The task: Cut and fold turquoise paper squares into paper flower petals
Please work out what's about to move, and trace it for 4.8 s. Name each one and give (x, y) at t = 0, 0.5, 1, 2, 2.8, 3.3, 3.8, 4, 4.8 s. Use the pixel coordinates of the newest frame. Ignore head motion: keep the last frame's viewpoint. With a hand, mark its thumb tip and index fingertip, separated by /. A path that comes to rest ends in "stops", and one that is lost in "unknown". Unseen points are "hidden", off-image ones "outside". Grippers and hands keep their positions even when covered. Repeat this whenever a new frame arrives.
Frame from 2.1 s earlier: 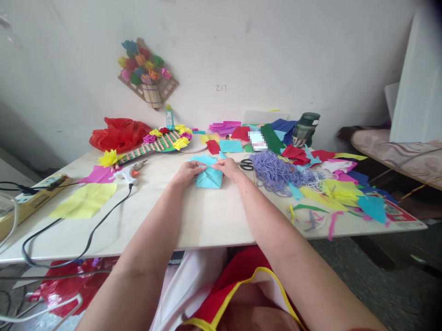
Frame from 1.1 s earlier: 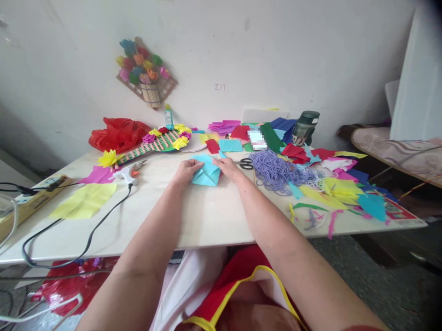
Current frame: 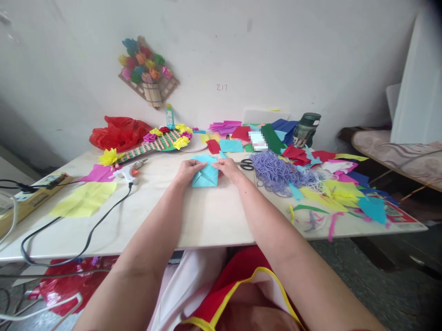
right hand: (209, 162)/(215, 169) (208, 166)/(211, 170) (207, 165)/(209, 168) (208, 164)/(209, 167) (208, 169)/(209, 167) (209, 167)/(208, 155) (210, 164)/(207, 155) (210, 165)/(206, 160) (209, 167)/(206, 166)

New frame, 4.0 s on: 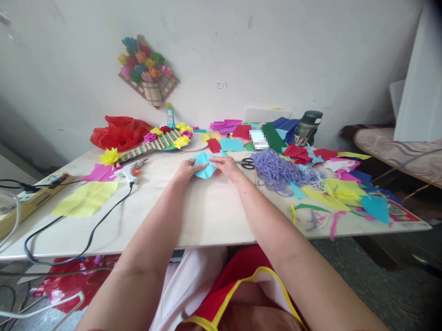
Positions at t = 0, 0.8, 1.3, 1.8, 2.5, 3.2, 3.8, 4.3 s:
right hand: (211, 164)/(207, 159) (209, 166)/(207, 165) (214, 158)/(213, 163) (210, 162)/(214, 166) (213, 163)/(211, 159) (210, 173)/(201, 170) (204, 170)/(203, 170) (205, 168)/(208, 170)

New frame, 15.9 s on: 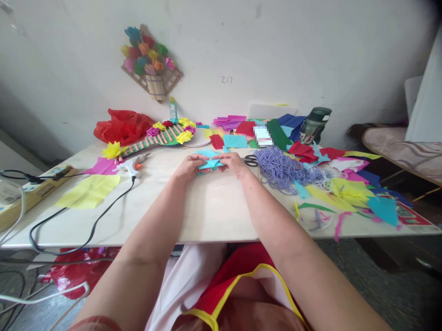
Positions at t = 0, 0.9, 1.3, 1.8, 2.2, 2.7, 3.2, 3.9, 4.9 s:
right hand: (219, 161)/(212, 159) (213, 160)/(214, 157) (212, 160)/(212, 158) (218, 153)/(218, 159) (220, 159)/(219, 157) (219, 159)/(219, 157) (216, 157)/(216, 159) (213, 161)/(217, 163) (213, 161)/(216, 163)

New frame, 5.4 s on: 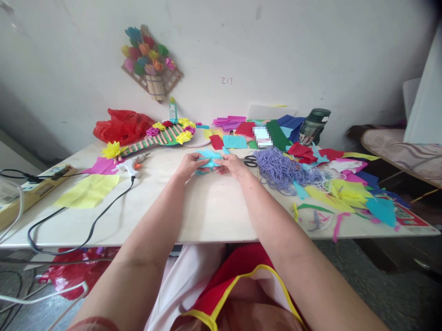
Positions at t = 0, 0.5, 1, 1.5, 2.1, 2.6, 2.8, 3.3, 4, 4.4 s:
left hand: (211, 161)/(206, 161) (211, 164)/(208, 162) (210, 163)/(208, 161) (211, 165)/(209, 162) (207, 163)/(206, 159) (205, 163)/(206, 159) (204, 163)/(206, 159) (201, 159)/(207, 160) (203, 162)/(206, 158) (213, 166)/(204, 171)

